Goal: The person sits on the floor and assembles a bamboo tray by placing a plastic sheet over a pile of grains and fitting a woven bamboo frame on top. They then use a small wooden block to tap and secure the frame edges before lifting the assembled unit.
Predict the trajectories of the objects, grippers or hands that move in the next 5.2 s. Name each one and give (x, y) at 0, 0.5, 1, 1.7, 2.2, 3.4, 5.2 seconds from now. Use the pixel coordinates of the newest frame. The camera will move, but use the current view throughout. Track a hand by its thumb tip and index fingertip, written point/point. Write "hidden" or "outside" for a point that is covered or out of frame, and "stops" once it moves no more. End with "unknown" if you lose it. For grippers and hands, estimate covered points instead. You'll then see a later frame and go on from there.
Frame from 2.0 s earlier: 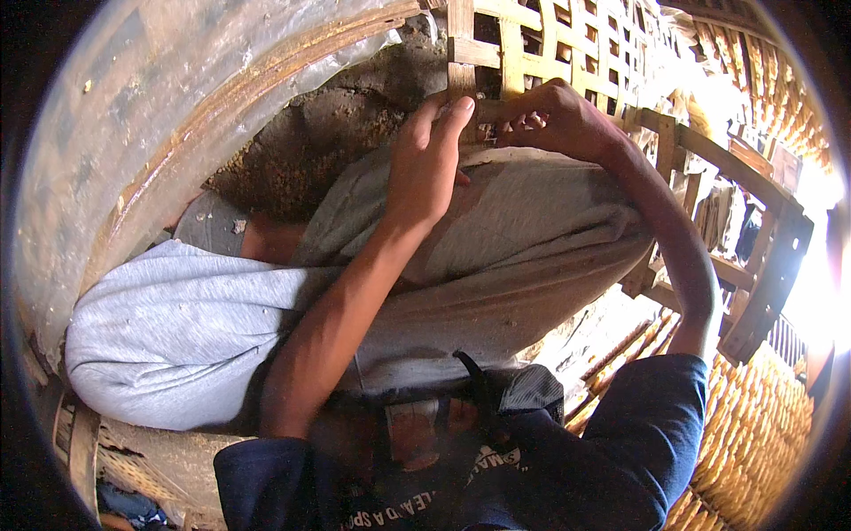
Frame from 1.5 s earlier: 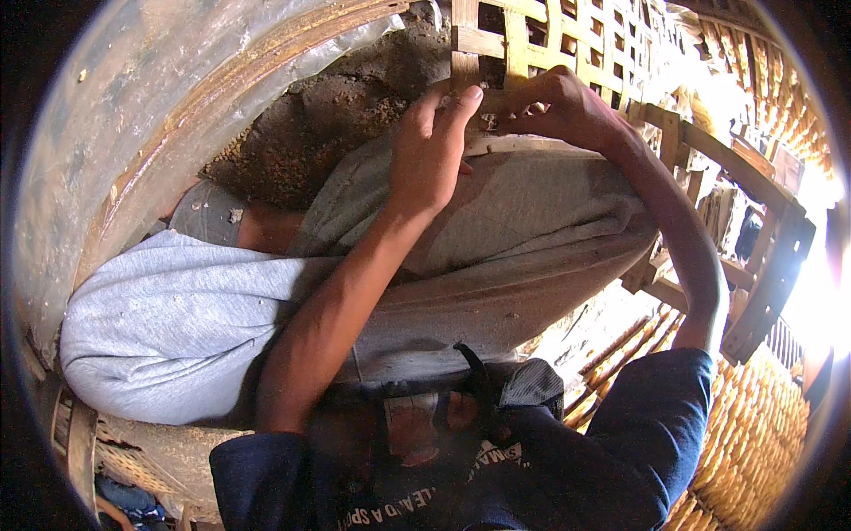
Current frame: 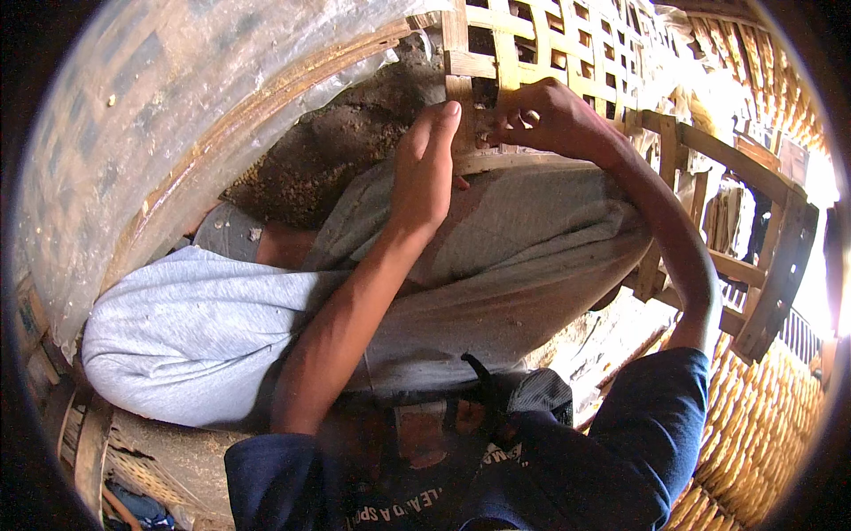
woven bamboo lattice panel: (558, 53) (559, 51) (562, 50) (557, 40) (561, 82) (531, 57) (503, 58)
left hand: (445, 102)/(463, 109) (456, 106)/(465, 107) (453, 108)/(465, 113) (455, 108)/(461, 106) (466, 123)/(447, 102) (434, 137)/(431, 100) (432, 148)/(422, 113)
right hand: (500, 133)/(499, 119) (485, 114)/(482, 99) (487, 105)/(479, 88) (487, 90)/(484, 75) (495, 66)/(497, 11) (615, 43)/(613, 30) (590, 26)/(589, 18)

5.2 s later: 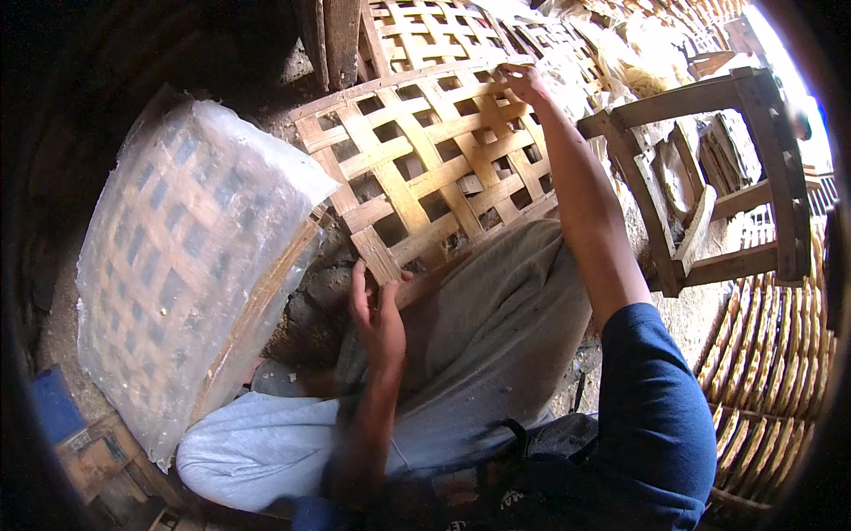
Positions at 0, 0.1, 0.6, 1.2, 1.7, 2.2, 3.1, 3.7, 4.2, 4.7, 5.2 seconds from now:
woven bamboo lattice panel: (432, 162) (447, 156) (439, 156) (434, 157) (441, 156) (450, 151) (459, 147) (456, 149) (455, 146) stops
left hand: (389, 276)/(376, 251) (393, 272)/(380, 246) (391, 272)/(376, 246) (393, 272)/(380, 246) (396, 271)/(382, 245) (395, 271)/(379, 244) (408, 257)/(382, 234) (405, 262)/(381, 238) (404, 261)/(385, 238) (409, 255)/(387, 233) (416, 260)/(402, 231)
right hand: (499, 74)/(496, 66) (507, 73)/(503, 64) (516, 72)/(518, 73) (514, 75)/(513, 68) (523, 73)/(518, 64) (511, 70)/(515, 62) (468, 84)/(459, 72) (452, 79)/(445, 72) (363, 120)/(370, 98) (342, 143)/(343, 110) (344, 124)/(340, 106)

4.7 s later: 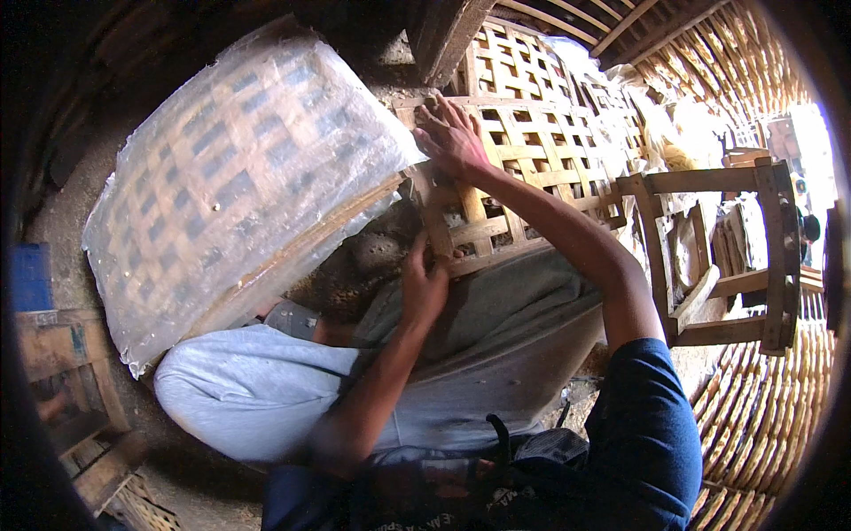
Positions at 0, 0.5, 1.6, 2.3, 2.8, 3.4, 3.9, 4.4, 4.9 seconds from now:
woven bamboo lattice panel: (516, 170) (515, 165) (541, 145) (580, 35) (530, 47) (450, 24) (492, 107) (426, 197) (441, 188)
left hand: (451, 246)/(433, 224) (456, 252)/(447, 225) (461, 203)/(469, 181) (342, 102)/(336, 82) (286, 136)/(268, 99) (166, 186)/(147, 157) (212, 206)/(228, 183) (251, 254)/(277, 235) (270, 255)/(290, 257)
right hand: (414, 135)/(421, 108) (419, 120)/(420, 104) (644, 200)/(636, 194) (681, 141)/(661, 144) (679, 142)/(651, 142) (670, 101)/(640, 109) (651, 122)/(643, 133) unknown

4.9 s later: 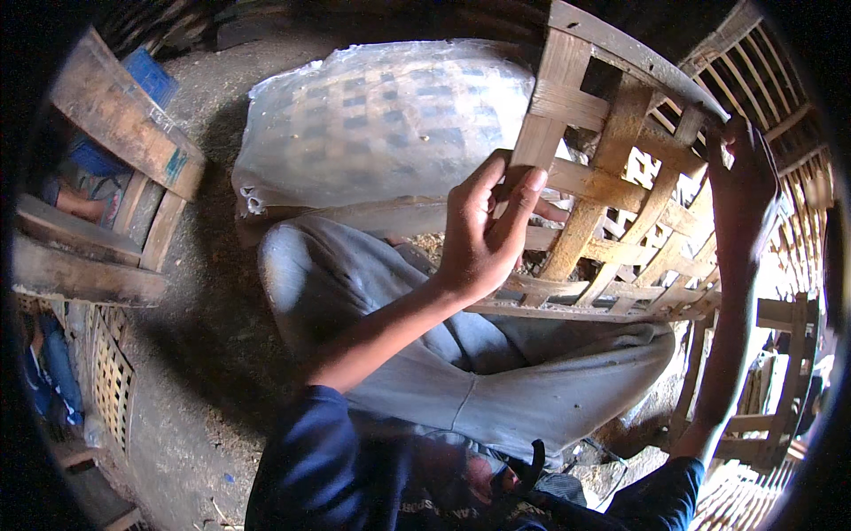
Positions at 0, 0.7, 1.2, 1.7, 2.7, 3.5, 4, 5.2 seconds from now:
woven bamboo lattice panel: (632, 199) (663, 216) (652, 205) (639, 204) (623, 113) (612, 52) (636, 133) (547, 156)
left hand: (543, 173)/(540, 186) (526, 160)/(527, 177) (535, 168)/(531, 175) (535, 172)/(534, 180) outside unknown
right hand: (723, 133)/(731, 121) (786, 223)/(789, 198) (657, 105)/(671, 82) (673, 127)/(667, 110) (730, 229)/(717, 211) (654, 177)/(596, 190) (712, 223)/(719, 193) (678, 187)/(680, 193)

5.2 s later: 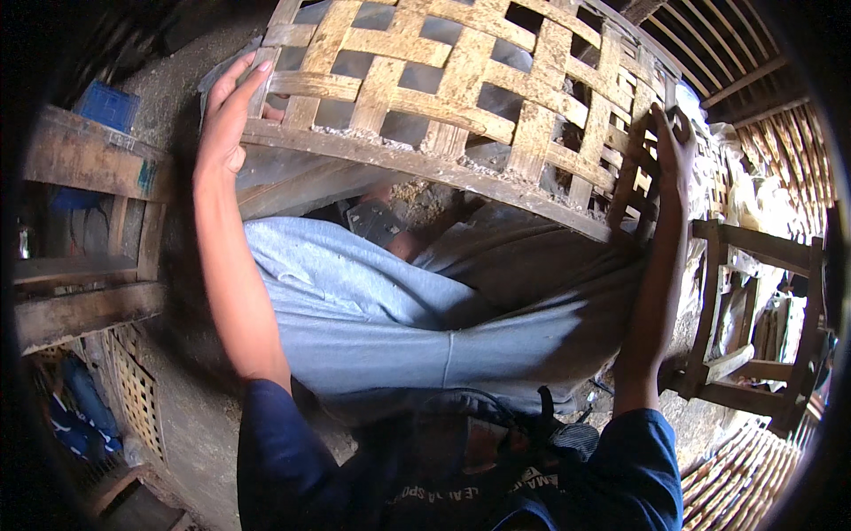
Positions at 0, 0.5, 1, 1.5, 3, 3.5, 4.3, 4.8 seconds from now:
woven bamboo lattice panel: (492, 80) (483, 77) (480, 87) (478, 91) (521, 121) (496, 101) (507, 106) (496, 110)
left hand: (270, 63)/(268, 53) (265, 67)/(259, 54) (261, 65)/(258, 53) (260, 71)/(255, 57) (239, 76)/(235, 63) (243, 74)/(237, 62) (248, 77)/(245, 64) unknown
right hand: (661, 102)/(665, 108) (498, 163)/(487, 137) (493, 195)/(477, 173) (504, 187)/(500, 175) (657, 230)/(656, 218) (592, 232)/(572, 202) (584, 223)/(574, 212) (615, 232)/(611, 223)

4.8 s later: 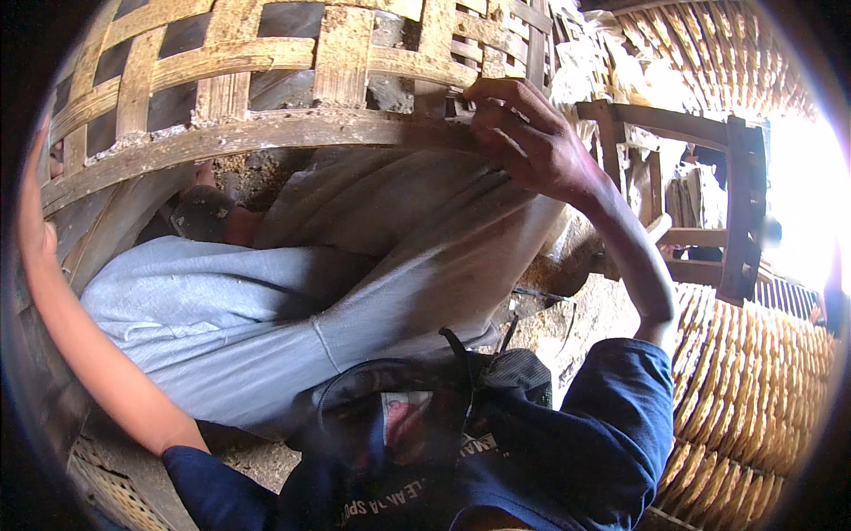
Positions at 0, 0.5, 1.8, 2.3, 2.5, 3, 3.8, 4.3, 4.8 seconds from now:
woven bamboo lattice panel: (312, 27) (319, 24) outside outside outside outside outside outside outside
right hand: (495, 133)/(487, 124) (543, 134)/(535, 114) (524, 119)/(524, 117) (135, 126)/(82, 144) (147, 138)/(110, 147) (155, 127)/(131, 133) (244, 115)/(222, 108) (297, 109)/(266, 95) (232, 121)/(219, 107)

